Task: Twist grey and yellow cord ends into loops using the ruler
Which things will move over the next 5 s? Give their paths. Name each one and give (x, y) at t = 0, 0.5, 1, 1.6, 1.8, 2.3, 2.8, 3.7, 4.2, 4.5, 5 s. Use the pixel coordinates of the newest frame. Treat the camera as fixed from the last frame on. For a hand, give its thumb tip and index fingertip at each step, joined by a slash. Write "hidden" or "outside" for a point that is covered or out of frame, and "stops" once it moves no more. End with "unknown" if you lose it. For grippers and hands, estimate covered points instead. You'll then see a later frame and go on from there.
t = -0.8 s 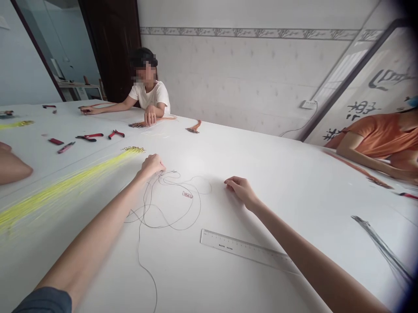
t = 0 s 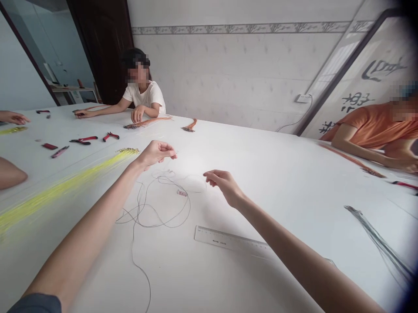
thin grey cord: (157, 200) (159, 201) (156, 185) (161, 177) (178, 180) (179, 185) (166, 191) (151, 226) (168, 241) (169, 237) (164, 236)
left hand: (176, 154)/(175, 156) (193, 167)/(192, 168) (166, 154)/(165, 157) (155, 139)/(156, 144) (166, 124)/(173, 137) (127, 109)/(152, 125) (161, 111)/(181, 134) unknown
right hand: (206, 174)/(205, 179) (193, 164)/(196, 170) (245, 148)/(246, 152) (295, 152)/(301, 155) (251, 168)/(254, 174) (259, 166)/(260, 173) (174, 164)/(176, 170) (192, 186)/(193, 189) (205, 196)/(207, 205) (205, 201)/(205, 209) (203, 214)/(201, 219)

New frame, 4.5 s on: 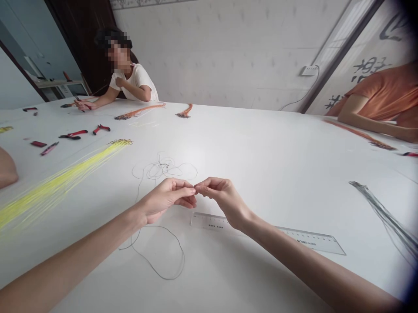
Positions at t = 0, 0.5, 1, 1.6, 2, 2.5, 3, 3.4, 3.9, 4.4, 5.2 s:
thin grey cord: (155, 226) (155, 226) (156, 235) (151, 222) (151, 219) (150, 219) (151, 218) (151, 218) (150, 216) (150, 215) (154, 214)
left hand: (196, 191)/(198, 196) (193, 203)/(191, 209) (191, 207)/(191, 212) (185, 216)/(185, 226) (187, 218)/(189, 230) (187, 221)/(185, 235) (188, 221)/(186, 234) (190, 220)/(187, 233) (190, 214)/(192, 216) (193, 214)/(197, 224) (198, 221)/(198, 231)
right hand: (196, 186)/(197, 194) (196, 200)/(195, 205) (202, 207)/(201, 212) (205, 212)/(205, 216) (206, 213)/(208, 216) (206, 212)/(207, 216) (206, 211)/(208, 217) (206, 211)/(209, 216) (205, 210)/(205, 214) (205, 218)/(213, 221) (205, 223)/(220, 220)

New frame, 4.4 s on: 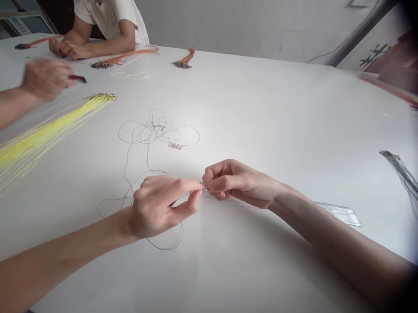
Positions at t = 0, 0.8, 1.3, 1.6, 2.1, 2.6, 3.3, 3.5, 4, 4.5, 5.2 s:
left hand: (195, 185)/(200, 198) (202, 194)/(202, 206) (199, 192)/(199, 201) (196, 185)/(196, 192) (194, 187)/(196, 194) stops
right hand: (210, 189)/(221, 194) (210, 196)/(229, 193) (207, 190)/(227, 193) (205, 177)/(210, 180) (206, 188)/(206, 193) (208, 191)/(207, 198) (210, 192)/(205, 199) (210, 192)/(206, 200) (210, 189)/(207, 198) stops

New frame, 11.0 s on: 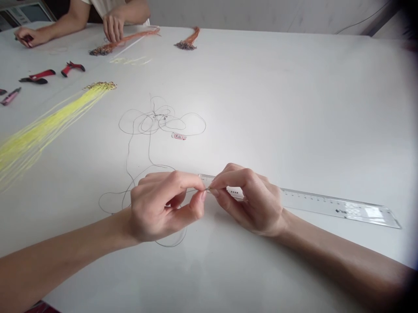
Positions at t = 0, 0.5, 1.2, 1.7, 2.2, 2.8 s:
thin grey cord: (135, 182) (134, 182) (134, 181) (134, 181) (125, 181) (119, 184)
left hand: (199, 185)/(201, 195) (200, 185)/(200, 193) (201, 186)/(200, 196) (201, 184)/(199, 192) (195, 175)/(197, 183) (194, 171)/(201, 182)
right hand: (218, 185)/(218, 198) (218, 184)/(216, 195) (217, 184)/(218, 196) (217, 182)/(217, 195) (202, 169)/(207, 181) (203, 171)/(211, 184)

